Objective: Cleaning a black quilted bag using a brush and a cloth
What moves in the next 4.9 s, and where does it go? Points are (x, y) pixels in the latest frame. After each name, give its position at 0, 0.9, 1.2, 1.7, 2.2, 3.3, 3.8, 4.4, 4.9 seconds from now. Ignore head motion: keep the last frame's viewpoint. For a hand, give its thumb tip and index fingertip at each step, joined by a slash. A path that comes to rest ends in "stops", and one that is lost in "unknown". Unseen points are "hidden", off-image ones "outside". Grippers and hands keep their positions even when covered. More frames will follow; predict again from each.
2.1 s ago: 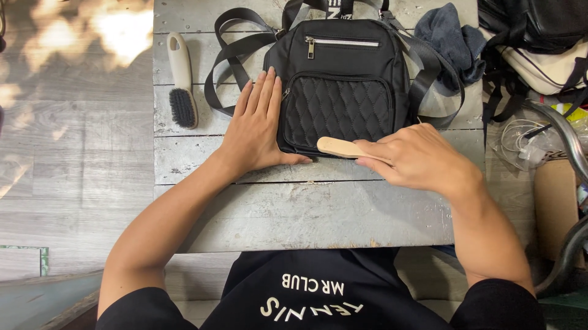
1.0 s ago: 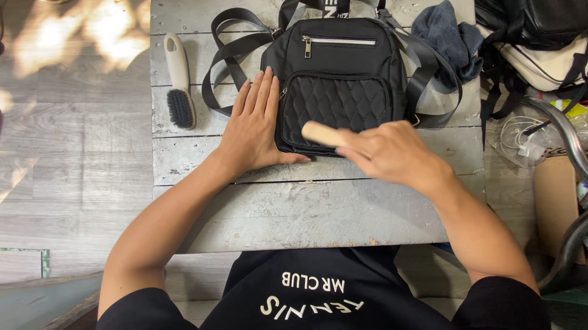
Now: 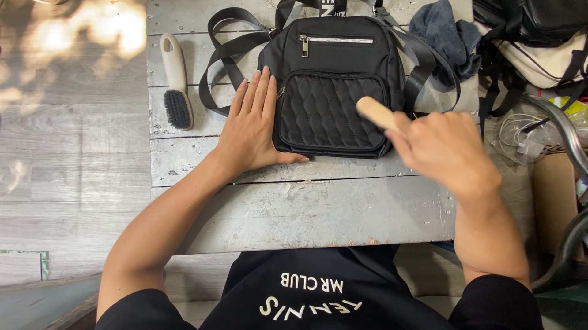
wooden brush: (387, 121) (369, 115) (329, 126) (320, 99) (306, 110) (319, 94) (309, 118) (336, 107) (322, 150)
right hand: (391, 133)/(406, 123) (371, 123)/(387, 119) (329, 137)/(333, 118) (321, 109)/(324, 96) (312, 121)/(302, 107) (322, 105)/(320, 90) (316, 126)/(308, 115) (337, 120)/(341, 107) (328, 158)/(320, 148)

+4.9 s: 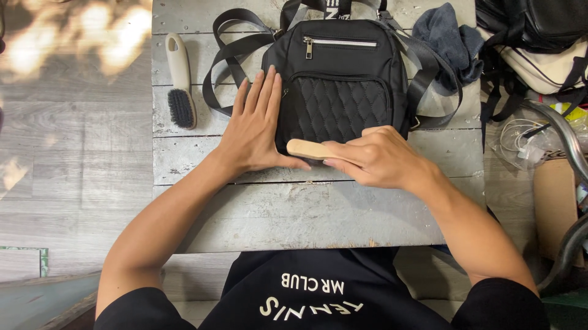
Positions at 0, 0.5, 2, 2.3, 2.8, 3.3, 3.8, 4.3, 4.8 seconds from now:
wooden brush: (325, 152) (308, 123) (272, 78) stops
dark blue-gray cloth: (447, 43) (447, 43) (301, 125) (302, 137) (319, 140) (330, 146) (332, 133) (341, 77) (344, 85)
left hand: (312, 174)/(280, 76) (306, 132)/(297, 114) (278, 99)/(282, 80) stops
right hand: (330, 159)/(322, 150) (399, 94)/(404, 75) (292, 130)/(285, 121) (295, 144)/(287, 135) (312, 150)/(304, 138) (323, 156)/(315, 146) (327, 143)/(323, 128) (343, 85)/(355, 71) (339, 91)/(344, 78)

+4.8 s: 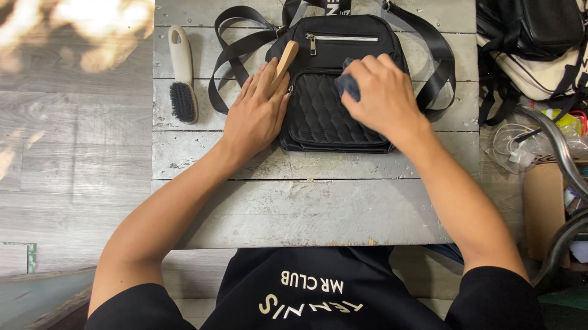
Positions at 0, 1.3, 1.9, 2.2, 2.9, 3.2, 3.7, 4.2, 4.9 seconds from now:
black quilted backpack: (341, 83) (348, 87) (345, 86) (345, 86) (356, 89) (364, 97) stops
wooden brush: (280, 71) (283, 73) (309, 100) (316, 119) (368, 110) (358, 100) (347, 94) (351, 90) (351, 89)
dark blue-gray cloth: (349, 84) (318, 209) (303, 209) stops
left hand: (288, 97)/(287, 75) (292, 98)/(292, 77) (298, 123)/(309, 115) (311, 128)/(314, 107) (285, 100)/(288, 95) (294, 113)/(295, 107) (311, 133)/(307, 118) (306, 113)/(302, 110) (322, 130)/(328, 125)
right hand: (345, 90)/(349, 77) (311, 220)/(296, 211) (317, 143)/(310, 132) (337, 114)/(330, 106) (353, 165)/(382, 124) (362, 108)/(366, 103) (354, 101)/(348, 82) (359, 97)/(352, 82) (359, 96)/(353, 82)

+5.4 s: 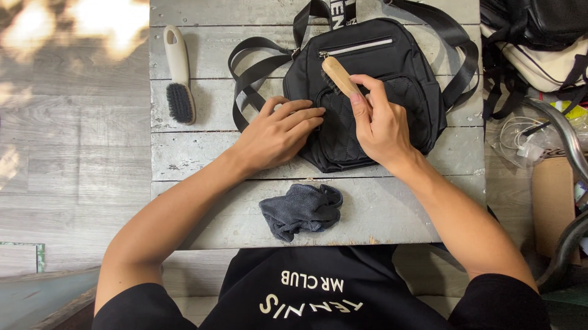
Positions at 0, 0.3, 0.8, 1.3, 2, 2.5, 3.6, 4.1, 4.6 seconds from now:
wooden brush: (348, 87) (344, 89) (344, 90) (344, 91) (343, 91) (344, 91) (320, 126) (326, 155) (322, 126)
left hand: (312, 125)/(321, 119) (287, 106)/(292, 96) (306, 126)/(311, 120) (307, 127)/(314, 121) (306, 128)/(321, 112) (303, 129)/(320, 120) (291, 104)/(286, 95) stops
right hand: (356, 95)/(352, 80) (353, 98)/(348, 83) (351, 99)/(346, 83) (351, 99)/(346, 84) (349, 99)/(345, 83) (350, 99)/(345, 84) (321, 136)/(306, 115) (327, 159)/(308, 153) (325, 132)/(308, 119)

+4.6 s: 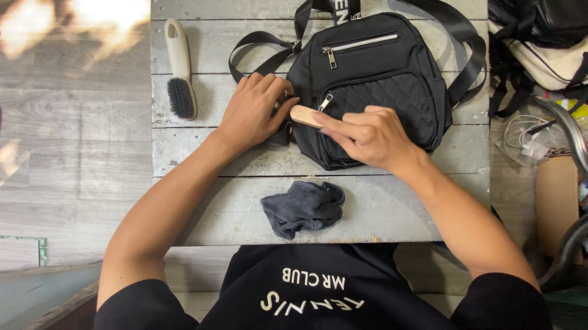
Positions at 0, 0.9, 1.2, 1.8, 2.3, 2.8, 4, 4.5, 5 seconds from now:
wooden brush: (325, 123) (326, 140) (326, 118) (328, 124) (329, 142) (336, 135) (337, 131) (337, 147) (333, 120)
right hand: (328, 129)/(311, 116) (325, 149)/(309, 137) (329, 128)/(313, 114) (329, 132)/(315, 117) (331, 148)/(314, 138) (339, 143)/(322, 138) (339, 138)/(323, 129) (337, 156)/(322, 149) (336, 128)/(321, 117)

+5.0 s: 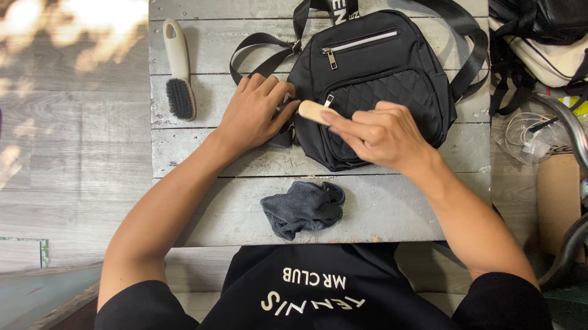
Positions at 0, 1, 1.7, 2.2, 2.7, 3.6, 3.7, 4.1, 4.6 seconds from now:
black quilted backpack: (371, 89) (371, 88) (372, 89) (372, 89) (372, 91) (371, 91) (371, 92) (371, 92) (370, 105)
wooden brush: (332, 120) (329, 148) (332, 153) (341, 166) (335, 154) (399, 59) (416, 46) (400, 50) (370, 69)
left hand: (298, 103)/(291, 95) (296, 103)/(291, 94) (297, 106)/(290, 97) (297, 105)/(290, 97) (298, 106)/(291, 97) (299, 105)/(290, 95) (299, 105)/(290, 88) (299, 107)/(297, 82) (301, 106)/(292, 96)
right hand: (336, 128)/(320, 117) (331, 153)/(316, 143) (342, 158)/(323, 145) (340, 169)/(327, 162) (334, 159)/(317, 145) (397, 71)/(399, 41) (412, 57)/(421, 69) (399, 56)/(412, 67) (367, 76)/(380, 72)

